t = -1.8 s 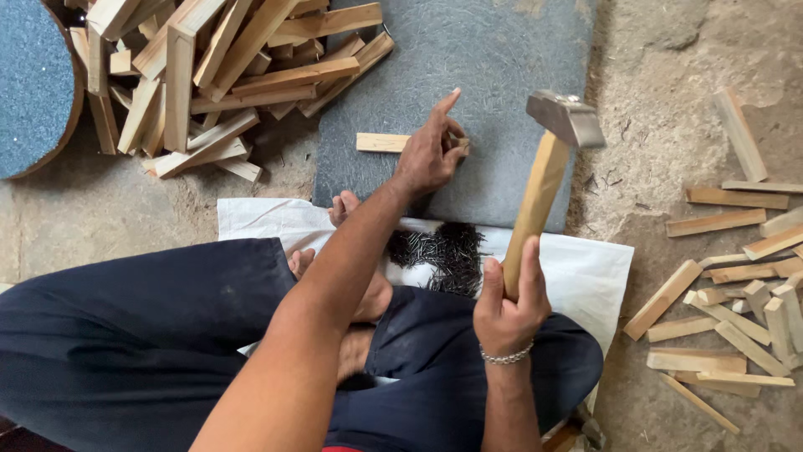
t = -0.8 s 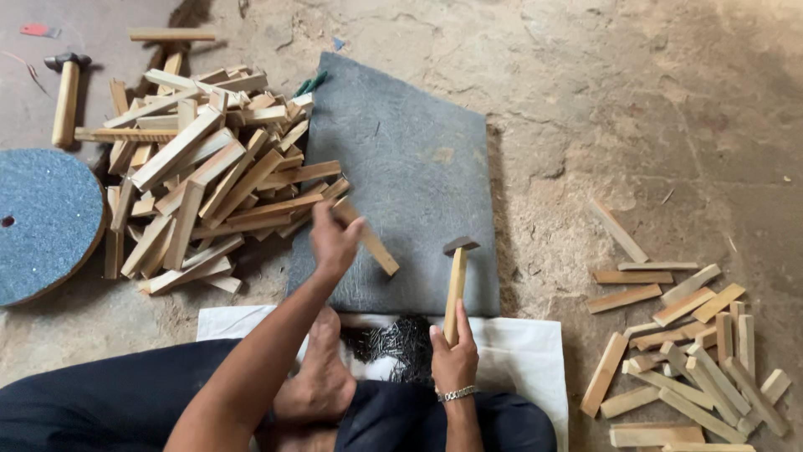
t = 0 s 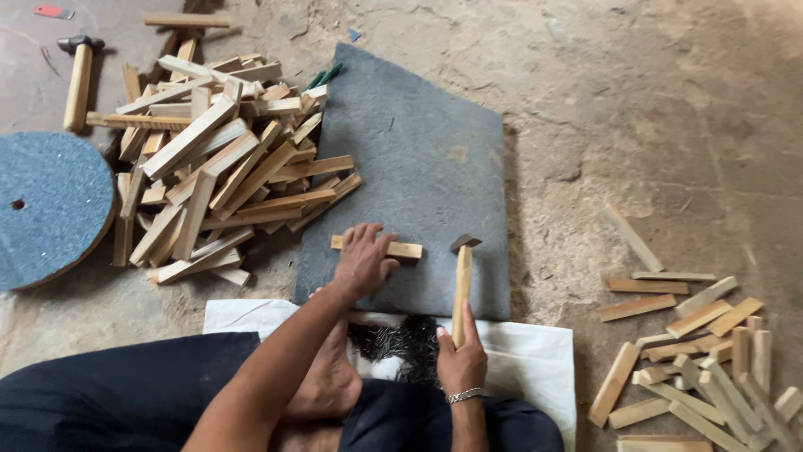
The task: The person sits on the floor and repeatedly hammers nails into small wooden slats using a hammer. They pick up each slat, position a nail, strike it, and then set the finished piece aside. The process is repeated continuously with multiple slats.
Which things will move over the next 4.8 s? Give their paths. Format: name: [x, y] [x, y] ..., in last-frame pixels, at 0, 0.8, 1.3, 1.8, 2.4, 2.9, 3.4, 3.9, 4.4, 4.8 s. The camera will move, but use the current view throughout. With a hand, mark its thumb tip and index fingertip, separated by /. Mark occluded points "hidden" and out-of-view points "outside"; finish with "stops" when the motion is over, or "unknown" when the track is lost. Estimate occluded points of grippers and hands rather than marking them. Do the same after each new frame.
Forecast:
wooden-handled hammer: [462, 289] [437, 287] [432, 293] [456, 288] [458, 288] [458, 287] [442, 276] [455, 274] [442, 280] [461, 298]
left hand: [398, 257]/[397, 237] [400, 347]/[394, 342] [402, 339]/[391, 335] [402, 287]/[403, 274] [412, 240]/[414, 236] [413, 243]/[420, 238] [420, 249]/[417, 210] [420, 248]/[413, 206] [411, 249]/[409, 209] [387, 257]/[397, 242]
right hand: [441, 326]/[468, 296] [426, 339]/[445, 304] [424, 344]/[444, 306] [438, 335]/[462, 303] [439, 333]/[464, 303] [439, 332]/[464, 302] [429, 327]/[451, 296] [438, 329]/[462, 299] [424, 332]/[447, 301] [441, 342]/[469, 312]

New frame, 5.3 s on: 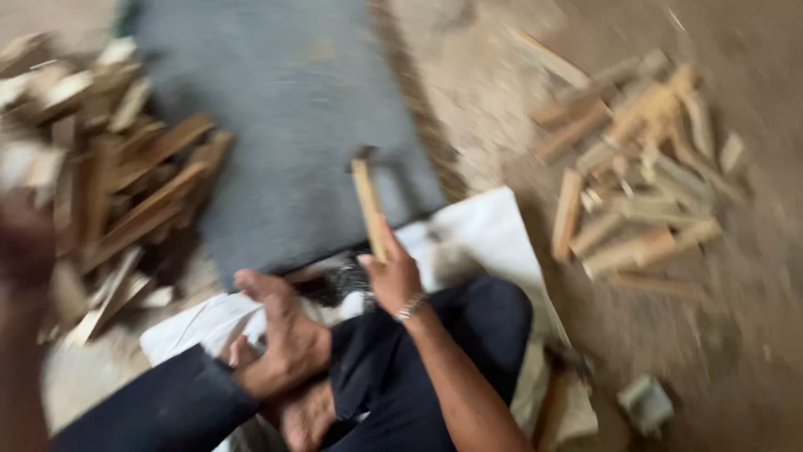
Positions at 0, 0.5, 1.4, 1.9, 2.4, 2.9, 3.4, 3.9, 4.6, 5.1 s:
wooden-handled hammer: [369, 203] [356, 198] [358, 198] [425, 175] [369, 202] stops
orange-brown wooden slat: [566, 215] [566, 215] [576, 186] [309, 167] [244, 202] stops
left hand: [101, 253]/[96, 252] [536, 276]/[561, 263] [526, 216]/[546, 198] [288, 210]/[298, 188] [308, 254]/[324, 237] [351, 278]/[347, 273] [351, 278]/[343, 268] [351, 269]/[347, 269] stops
right hand: [362, 258]/[384, 219] [351, 259]/[369, 213] [358, 261]/[373, 215] [403, 223]/[432, 187] [368, 258]/[380, 214] stops

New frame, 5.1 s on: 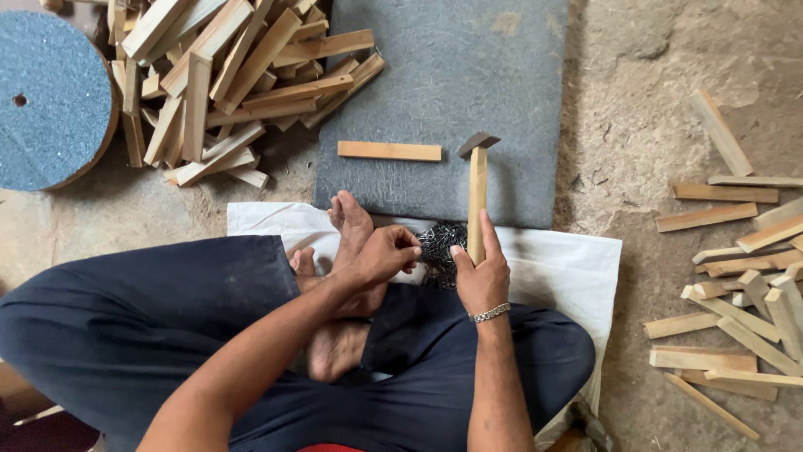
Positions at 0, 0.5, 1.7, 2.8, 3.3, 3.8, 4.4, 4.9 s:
wooden-handled hammer: [477, 196] [478, 198] [479, 195] [470, 188] [462, 194] [466, 196] [493, 200] [495, 202]
left hand: [421, 251]/[419, 248] [425, 253]/[428, 247] [439, 150]/[442, 141] [444, 158]/[438, 118] [433, 155]/[432, 105] [428, 157]/[432, 108] [418, 163]/[420, 153] [371, 155]/[358, 144]
right hand: [454, 249]/[484, 211] [456, 249]/[486, 212] [457, 248]/[487, 210] [444, 245]/[476, 212] [446, 248]/[471, 216] [446, 252]/[474, 217] [463, 251]/[499, 220] [462, 250]/[500, 218]

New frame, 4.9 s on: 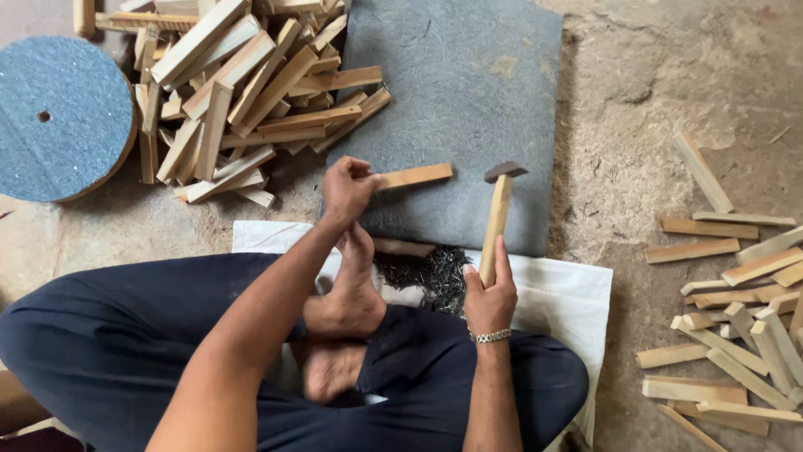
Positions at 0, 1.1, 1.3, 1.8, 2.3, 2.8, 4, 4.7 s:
wooden-handled hammer: [497, 221] [450, 217] [464, 217] [474, 217] [472, 217] [472, 214] [458, 204] [441, 214]
orange-brown wooden slat: [404, 177] [380, 176] [380, 176] [380, 176] [380, 176] [380, 176] [373, 173] [373, 177]
left hand: [381, 174]/[369, 163] [425, 277]/[424, 271] [424, 268]/[420, 262] [422, 233]/[424, 220] [422, 170]/[429, 165] [424, 170]/[430, 165] [430, 177]/[419, 131] [425, 177]/[411, 130]
right hand: [465, 265]/[501, 236] [438, 274]/[460, 234] [446, 269]/[472, 232] [452, 267]/[481, 231] [451, 266]/[479, 231] [450, 266]/[478, 230] [441, 257]/[466, 227] [436, 270]/[452, 231]

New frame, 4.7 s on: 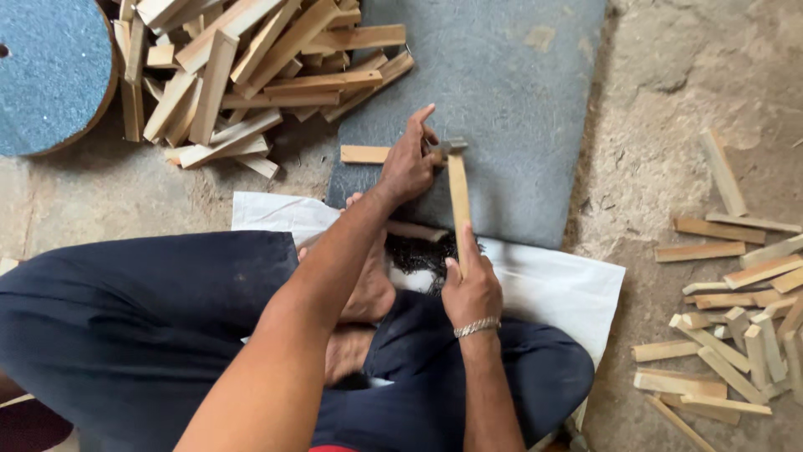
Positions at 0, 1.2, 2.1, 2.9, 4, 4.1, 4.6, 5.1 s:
wooden-handled hammer: [459, 201] [474, 215] [504, 218] [545, 231] [496, 213] [497, 216] [506, 213] [507, 213]
orange-brown wooden slat: [388, 154] hidden hidden outside stops
two-tone wooden slat: [666, 349] [666, 349] [672, 361] [452, 170] [433, 158] stops
left hand: [440, 156]/[431, 103] [481, 112]/[471, 116] [630, 369]/[644, 359] [394, 157]/[401, 164] [424, 278]/[426, 272] [431, 278]/[433, 270] [460, 190]/[459, 175] [467, 157]/[470, 145]
right hand: [448, 260]/[470, 221] [446, 268]/[474, 237] [474, 263]/[508, 227] [508, 256]/[543, 236] [467, 263]/[501, 228] [468, 263]/[504, 229] [474, 260]/[512, 227] [475, 261]/[511, 227]

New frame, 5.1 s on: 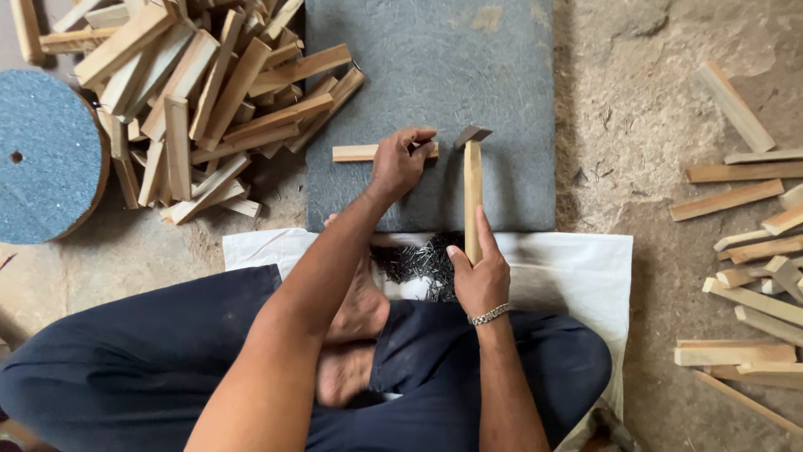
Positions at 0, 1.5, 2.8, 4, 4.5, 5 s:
two-tone wooden slat: [375, 152] [372, 148] [410, 130] [379, 164] stops
left hand: [430, 146]/[432, 134] [439, 154]/[419, 105] [426, 105]/[410, 97] [427, 275]/[415, 262] [429, 246]/[431, 242] [439, 151]/[442, 148]

